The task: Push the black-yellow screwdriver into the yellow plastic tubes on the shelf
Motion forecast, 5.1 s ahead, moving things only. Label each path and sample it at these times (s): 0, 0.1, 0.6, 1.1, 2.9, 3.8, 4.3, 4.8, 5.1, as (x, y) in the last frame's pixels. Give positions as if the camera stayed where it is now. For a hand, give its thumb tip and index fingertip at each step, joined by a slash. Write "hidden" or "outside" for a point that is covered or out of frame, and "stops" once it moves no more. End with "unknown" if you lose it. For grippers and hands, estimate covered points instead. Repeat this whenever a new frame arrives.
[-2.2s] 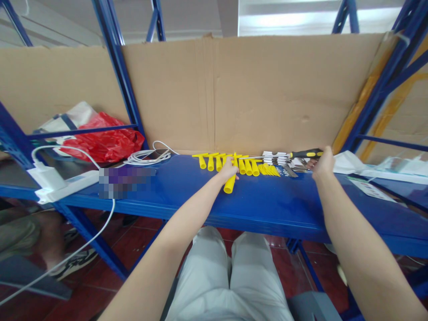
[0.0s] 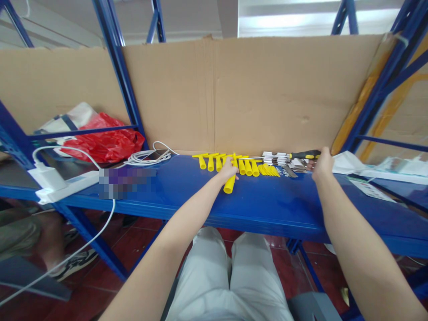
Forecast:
black-yellow screwdriver: (293, 156) (293, 156) (293, 155) (293, 156) (292, 156) (284, 160) (245, 174) (247, 178) (247, 178)
yellow plastic scraper with tube handle: (231, 177) (231, 177) (231, 177) (231, 177) (232, 177) (230, 171) (231, 171) (238, 176) (241, 177)
left hand: (238, 172)/(235, 159) (238, 172)/(236, 159) (238, 171)/(235, 159) (238, 171)/(235, 159) (239, 172)/(236, 159) (233, 161)/(228, 147) (235, 163)/(229, 146) (244, 173)/(249, 157) (247, 175)/(254, 159)
right hand: (319, 150)/(317, 152) (322, 150)/(317, 152) (320, 150)/(316, 151) (322, 151)/(318, 152) (314, 147)/(320, 150) (305, 148)/(305, 147) (263, 178)/(259, 169) (257, 164)/(256, 161) (258, 160)/(256, 160)

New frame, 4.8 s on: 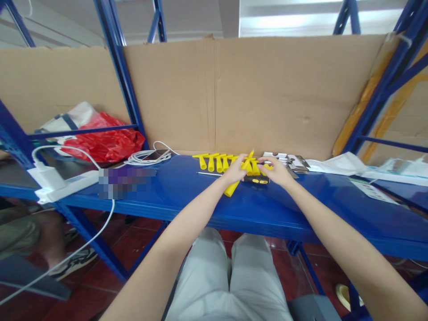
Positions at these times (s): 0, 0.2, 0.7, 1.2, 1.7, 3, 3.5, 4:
yellow plastic scraper with tube handle: (239, 177) (241, 177) (244, 177) (240, 174) (235, 170) hidden (255, 152) (254, 168)
left hand: (245, 174)/(250, 157) (247, 175)/(255, 159) (252, 176)/(259, 159) (247, 170)/(249, 153) (240, 164)/(237, 150) unknown
right hand: (258, 165)/(256, 162) (258, 161)/(257, 161) (260, 162)/(260, 163) (263, 161)/(263, 162) (291, 170)/(289, 173) (297, 162)/(293, 163) (287, 175)/(286, 177) (284, 172)/(279, 172)

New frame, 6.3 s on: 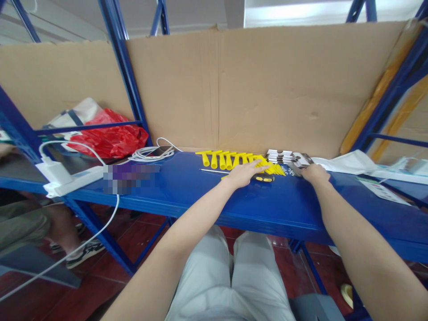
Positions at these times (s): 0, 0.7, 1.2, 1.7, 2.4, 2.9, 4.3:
yellow plastic scraper with tube handle: (255, 168) (259, 167) (259, 166) (258, 166) (261, 165) (269, 161) (200, 156)
left hand: (247, 172)/(268, 167) (249, 173)/(270, 163) (247, 171)/(267, 161) (246, 172)/(268, 161) (250, 171)/(268, 158) (256, 170)/(267, 159) (202, 161)/(202, 158)
right hand: (300, 168)/(302, 167) (271, 162)/(262, 158) (277, 164)/(283, 158) (278, 166)/(275, 165) (269, 157)/(271, 152) unknown

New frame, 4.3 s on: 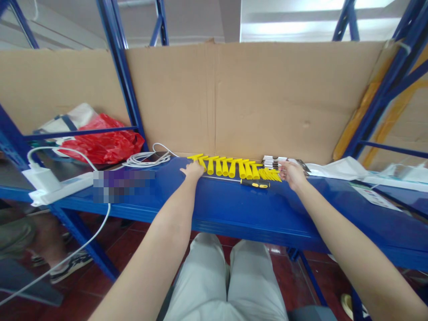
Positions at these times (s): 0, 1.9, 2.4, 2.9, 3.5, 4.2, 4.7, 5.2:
yellow plastic scraper with tube handle: (197, 162) (192, 164) (189, 163) (195, 152) (203, 136) (218, 151) (226, 148) (235, 171)
left hand: (199, 167)/(198, 164) (201, 168)/(199, 164) (196, 168)/(189, 163) unknown
right hand: (276, 162)/(280, 163) (290, 164)/(286, 161) (278, 171)/(275, 174) stops

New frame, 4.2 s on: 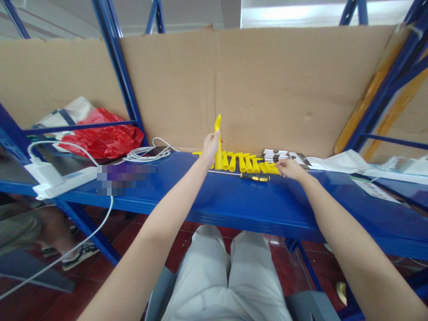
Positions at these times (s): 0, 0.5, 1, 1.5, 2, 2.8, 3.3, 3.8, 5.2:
yellow plastic scraper with tube handle: (218, 144) (226, 142) (235, 165) stops
metal scraper blade: hidden hidden hidden hidden hidden hidden (290, 169) hidden (248, 159)
left hand: (220, 126)/(220, 134) (232, 136)/(230, 138) (239, 162)/(237, 160) (241, 168)/(237, 164) (241, 167)/(238, 163) (242, 169)/(240, 165) (243, 169)/(241, 165) (243, 170)/(241, 166) (242, 165)/(239, 161)
right hand: (277, 166)/(274, 169) (278, 166)/(275, 169) (277, 166)/(274, 170) (283, 165)/(278, 166) (290, 170)/(288, 173) (287, 172)/(286, 175) (290, 171)/(295, 174) unknown

